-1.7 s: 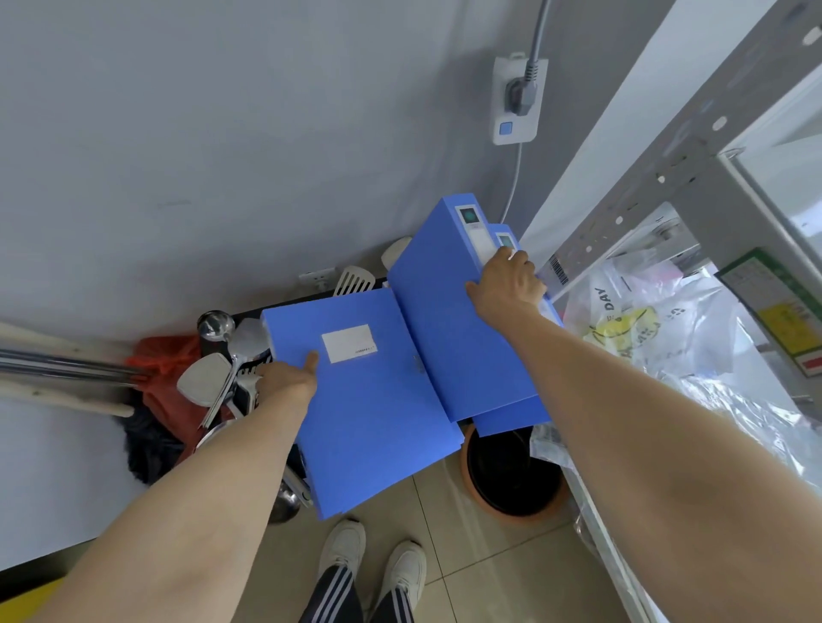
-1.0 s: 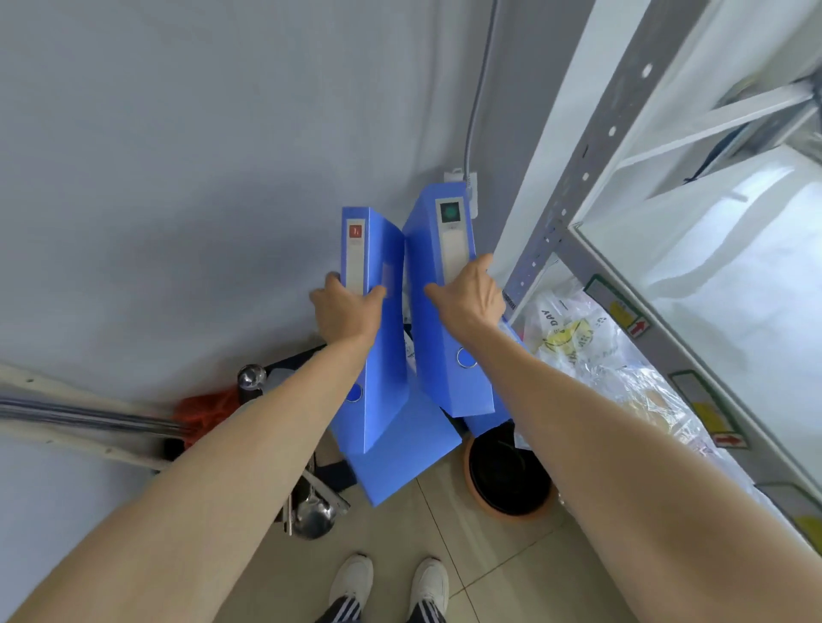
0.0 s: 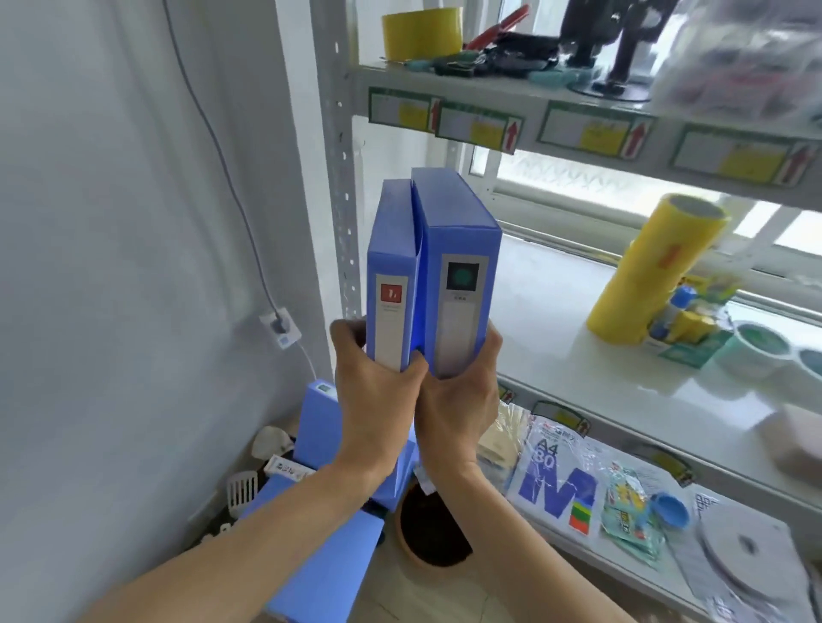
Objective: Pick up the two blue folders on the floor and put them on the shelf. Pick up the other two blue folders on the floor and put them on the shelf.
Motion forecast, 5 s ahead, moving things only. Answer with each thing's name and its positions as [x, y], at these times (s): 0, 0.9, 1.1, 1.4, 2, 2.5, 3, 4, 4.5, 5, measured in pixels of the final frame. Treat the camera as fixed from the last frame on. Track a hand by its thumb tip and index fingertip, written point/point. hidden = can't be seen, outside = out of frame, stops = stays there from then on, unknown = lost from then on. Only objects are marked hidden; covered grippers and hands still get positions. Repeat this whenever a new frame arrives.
thin blue box folder with red logo: [390, 315] [455, 227] [462, 228] [448, 232] [445, 234] [442, 239] stops
blue box folder with green logo: [456, 315] [510, 239] [506, 236] [489, 238] stops
blue box folder with green logo: [321, 559] [321, 559] [321, 559] [321, 559] [321, 559] [321, 559] [321, 559] [304, 541] [269, 523] [219, 431]
blue box folder with green logo: [327, 430] [327, 430] [327, 430] [327, 430] [327, 430] [327, 430] [327, 430] [316, 431] [282, 429] [103, 460]
left hand: [415, 351]/[380, 328] [468, 230]/[442, 212] [478, 225]/[453, 209] [466, 225]/[442, 207] [460, 250]/[435, 223] [364, 283]/[359, 281] [270, 470]/[260, 486] [282, 557]/[274, 584] [269, 503]/[236, 537] [240, 420]/[199, 425]
right hand: [414, 348]/[468, 319] [476, 251]/[524, 242] [478, 245]/[524, 236] [464, 255]/[509, 241] [461, 283]/[510, 267] [396, 287]/[397, 279] [337, 423]/[345, 414] [356, 427]/[355, 396] [339, 439]/[341, 408] [287, 411]/[311, 387]

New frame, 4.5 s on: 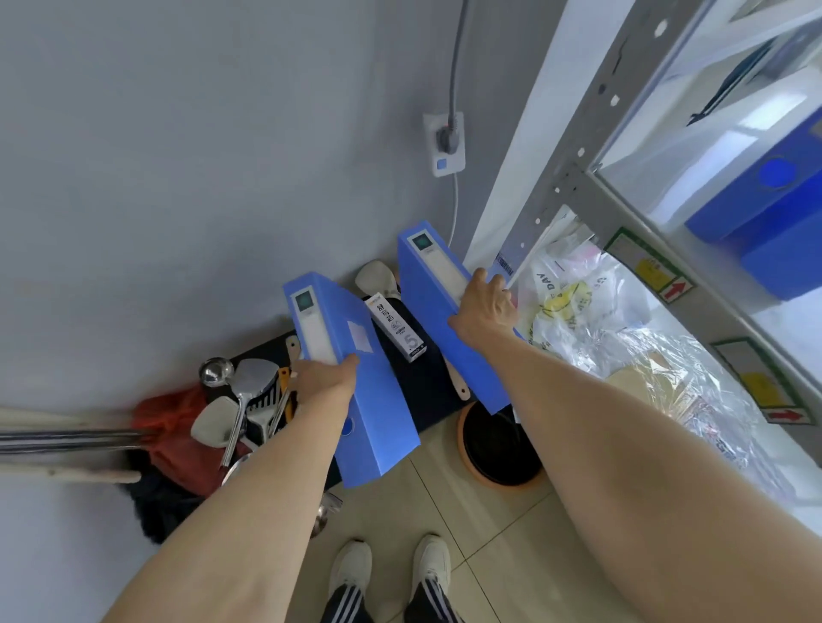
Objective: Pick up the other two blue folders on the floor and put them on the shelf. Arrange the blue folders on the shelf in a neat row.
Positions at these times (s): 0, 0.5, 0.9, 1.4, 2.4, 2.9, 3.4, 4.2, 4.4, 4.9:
thin blue box folder with red logo: [764, 180] [764, 180] [764, 180] [764, 180] [764, 180] [764, 180] [764, 180] [764, 180] [764, 180] outside
blue box folder with green logo: [349, 375] [206, 245] hidden hidden outside outside outside outside outside outside
blue box folder with green logo: [452, 315] [440, 229] [640, 143] hidden outside outside outside outside outside outside
left hand: [356, 352]/[313, 365] [361, 245]/[304, 224] [524, 195]/[387, 120] unknown
right hand: [459, 325]/[478, 288] [429, 265]/[480, 245] [537, 229]/[680, 196] unknown

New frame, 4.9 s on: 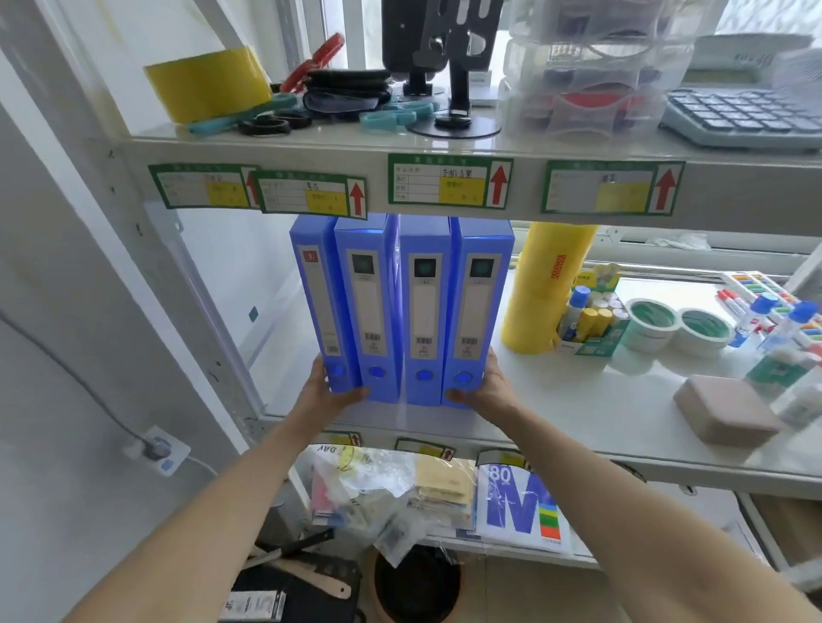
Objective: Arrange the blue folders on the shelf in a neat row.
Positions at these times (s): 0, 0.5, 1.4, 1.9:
thin blue box folder with red logo: [324, 306] [340, 300] stops
left hand: [373, 386]/[345, 350] [379, 375]/[356, 344] [378, 382]/[353, 349] [378, 416]/[372, 393]
right hand: [442, 397]/[468, 347] [428, 388]/[451, 353] [433, 388]/[465, 348] [456, 395]/[479, 382]

